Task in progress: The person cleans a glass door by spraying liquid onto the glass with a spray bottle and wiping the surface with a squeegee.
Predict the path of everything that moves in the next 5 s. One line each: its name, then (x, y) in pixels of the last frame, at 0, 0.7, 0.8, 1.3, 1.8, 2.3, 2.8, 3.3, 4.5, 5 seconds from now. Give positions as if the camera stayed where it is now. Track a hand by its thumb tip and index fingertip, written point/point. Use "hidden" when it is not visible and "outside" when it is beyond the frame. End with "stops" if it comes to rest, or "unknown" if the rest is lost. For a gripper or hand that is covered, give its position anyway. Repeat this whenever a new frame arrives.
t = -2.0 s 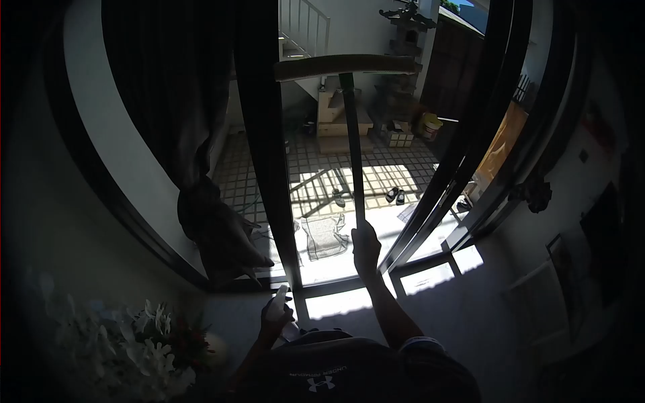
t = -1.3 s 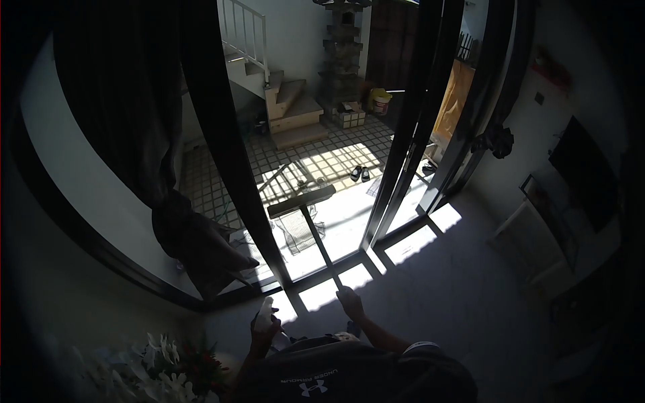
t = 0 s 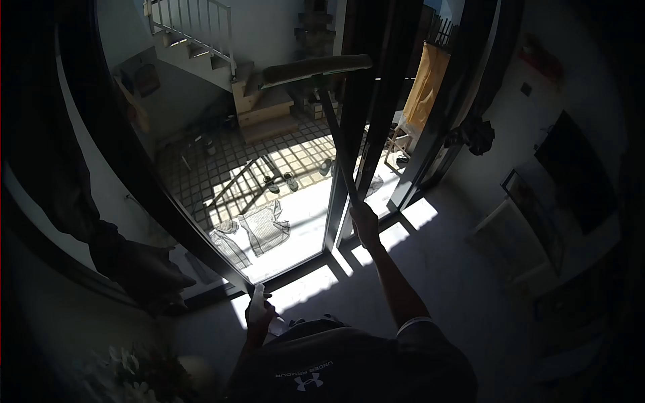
long-handled green squeegee: (332, 121) (325, 237) (325, 241) (282, 138) (273, 161) (294, 241) (263, 207) (226, 191) (270, 214) (287, 197)
translucent spray bottle: (264, 310) (278, 310) (280, 308) (281, 313) (268, 320) (265, 325) (234, 336) (210, 350) (210, 349) (226, 340)
left hand: (271, 308)/(259, 286) (287, 307)/(274, 287) (288, 306)/(273, 286) (288, 310)/(273, 290) (274, 316)/(259, 300) (274, 320)/(266, 310) (242, 332)/(236, 321) (219, 349)/(211, 332) (220, 347)/(215, 335) (234, 335)/(220, 315)
right hand: (351, 209)/(351, 205) (352, 282)/(354, 278) (351, 290)/(355, 285) (317, 228)/(320, 215) (310, 244)/(313, 233) (326, 292)/(328, 287) (294, 285)/(298, 274) (252, 273)/(256, 263) (291, 287)/(296, 281) (307, 270)/(310, 267)

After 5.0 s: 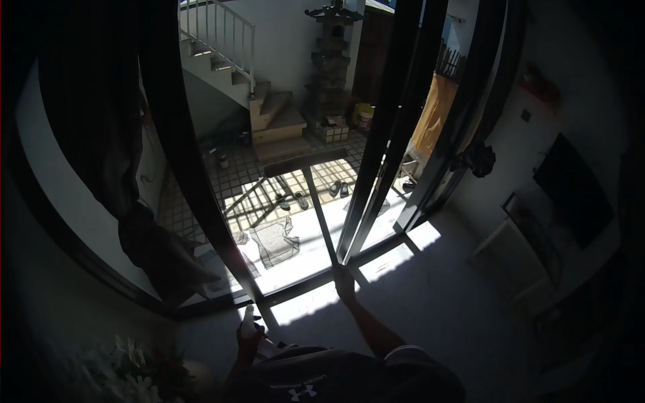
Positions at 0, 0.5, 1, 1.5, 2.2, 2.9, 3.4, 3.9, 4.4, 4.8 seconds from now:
long-handled green squeegee: (317, 204) (339, 283) (349, 192) (341, 216) (350, 268) (354, 236) (337, 245) (335, 260) (327, 276) (325, 287)
translucent spray bottle: (254, 331) (307, 328) (321, 330) (319, 332) (291, 329) (271, 306) (303, 307) (300, 304) (284, 306) (282, 308)
left hand: (263, 327)/(250, 307) (317, 324)/(310, 315) (330, 324)/(313, 311) (326, 325)/(317, 318) (298, 325)/(292, 319) (280, 304)/(273, 292) (309, 303)/(307, 299) (304, 303)/(302, 295) (286, 299)/(279, 292) (282, 301)/(274, 293)
right hand: (332, 270)/(334, 268) (358, 312)/(360, 314) (373, 252)/(371, 250) (364, 267)/(364, 265) (359, 310)/(363, 315) (346, 274)/(345, 273) (334, 275)/(336, 272) (332, 286)/(332, 284) (333, 299)/(334, 299) (334, 306)/(335, 307)

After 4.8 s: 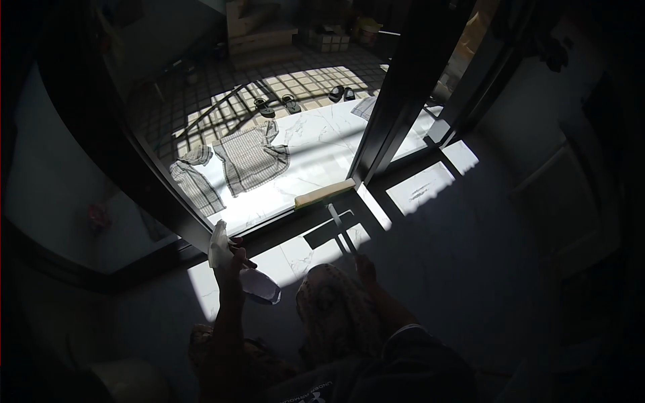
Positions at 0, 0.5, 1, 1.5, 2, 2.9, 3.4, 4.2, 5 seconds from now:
long-handled green squeegee: (338, 221) (371, 152) (338, 84) (324, 191) (324, 236) (290, 66) (299, 187) (315, 234) (205, 104)
translucent spray bottle: (243, 270) (246, 266) (251, 270) (246, 275) (241, 276) (224, 297) (220, 305) (222, 294) (214, 288)
left hand: (242, 252)/(224, 230) (245, 247)/(224, 223) (252, 252)/(231, 227) (247, 258)/(224, 234) (241, 257)/(219, 237) (223, 279)/(193, 255) (218, 288)/(191, 266) (222, 277)/(194, 256) (207, 268)/(182, 248)
right hand: (356, 257)/(358, 259) (371, 217)/(375, 209) (344, 164)/(351, 152) (349, 241)/(352, 234) (353, 271)/(354, 270) (298, 162)/(299, 154) (323, 247)/(322, 242) (344, 277)/(345, 275) (250, 211)/(250, 192)

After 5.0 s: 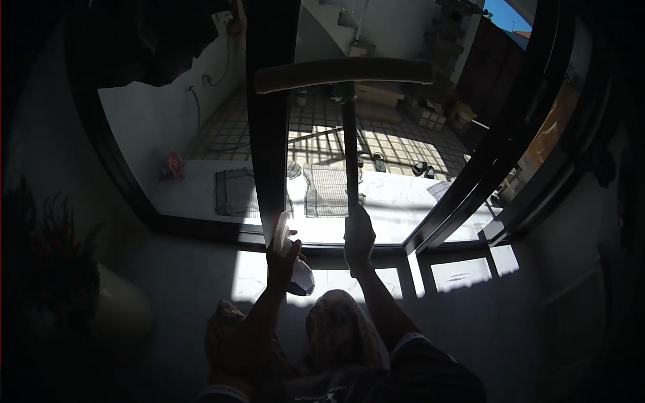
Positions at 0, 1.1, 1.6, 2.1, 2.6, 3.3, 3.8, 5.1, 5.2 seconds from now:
long-handled green squeegee: (350, 136) (334, 247) (336, 265) (334, 268) (386, 273) (400, 253) (320, 249) (366, 259) (375, 259)
translucent spray bottle: (292, 260) (305, 258) (317, 265) (316, 274) (327, 271) (295, 252) (282, 261) (299, 263) (301, 264)
left hand: (299, 242)/(282, 221) (312, 243)/(304, 228) (324, 251)/(318, 239) (321, 261)/(317, 251) (337, 259)/(328, 247) (299, 236)/(293, 227) (285, 243)/(279, 234) (305, 249)/(300, 240) (306, 248)/(301, 240)
right hand: (348, 220)/(353, 208) (362, 288)/(365, 279) (357, 295)/(360, 287) (359, 295)/(361, 289) (403, 302)/(408, 296) (411, 301)/(414, 294) (351, 285)/(353, 275) (393, 288)/(395, 280) (399, 290)/(403, 280)

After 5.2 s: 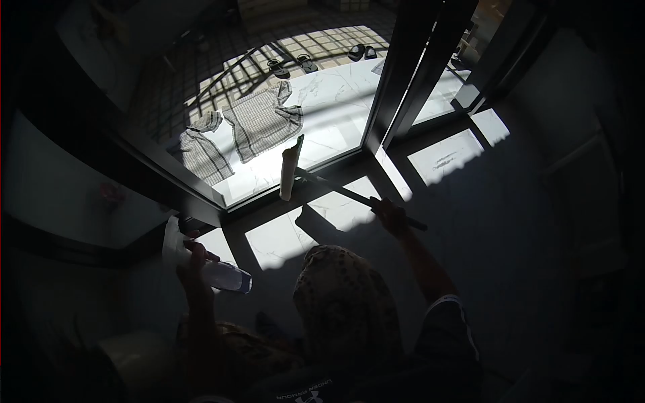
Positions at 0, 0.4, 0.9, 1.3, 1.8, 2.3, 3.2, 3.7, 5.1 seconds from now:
long-handled green squeegee: (326, 184) (376, 164) (379, 87) (362, 91) (351, 158) (347, 193) (381, 218) (425, 273) hidden
translucent spray bottle: (206, 267) (207, 260) (212, 254) (216, 258) (215, 260) (219, 257) (287, 233) (314, 238) hidden
left hand: (198, 246)/(194, 234) (199, 239)/(195, 228) (206, 233)/(200, 220) (211, 237)/(204, 222) (211, 241)/(198, 221) (218, 238)/(210, 221) (299, 225)/(294, 195) (326, 234)/(328, 224) unknown
right hand: (373, 211)/(372, 198) (410, 204)/(412, 194) (397, 174)/(398, 162) (378, 172)/(375, 163) (366, 220)/(372, 209) (367, 236)/(369, 230) (368, 280)/(380, 275) (389, 316)/(417, 321) unknown

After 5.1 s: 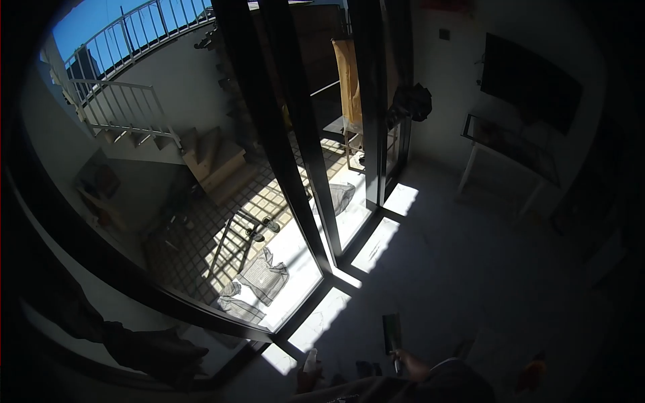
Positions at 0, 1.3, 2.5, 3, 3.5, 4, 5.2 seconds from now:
long-handled green squeegee: (395, 348) (451, 278) (434, 202) (419, 181) (399, 125) (379, 48) (332, 4)
translucent spray bottle: (311, 368) (375, 280) (349, 67) (365, 99) (382, 162) (376, 217) (352, 223)
left hand: (322, 367)/(315, 356) (373, 264)/(368, 260) (343, 51)/(339, 52) (359, 87)/(353, 88) (376, 151)/(360, 155) (370, 211)/(362, 209) (350, 220)/(335, 209)
right hand: (399, 351)/(392, 357) (454, 307)/(457, 307) (440, 219)/(442, 222) (439, 196)/(441, 197) (435, 150)/(432, 153) (397, 82)/(391, 80) (340, 29)/(337, 32)

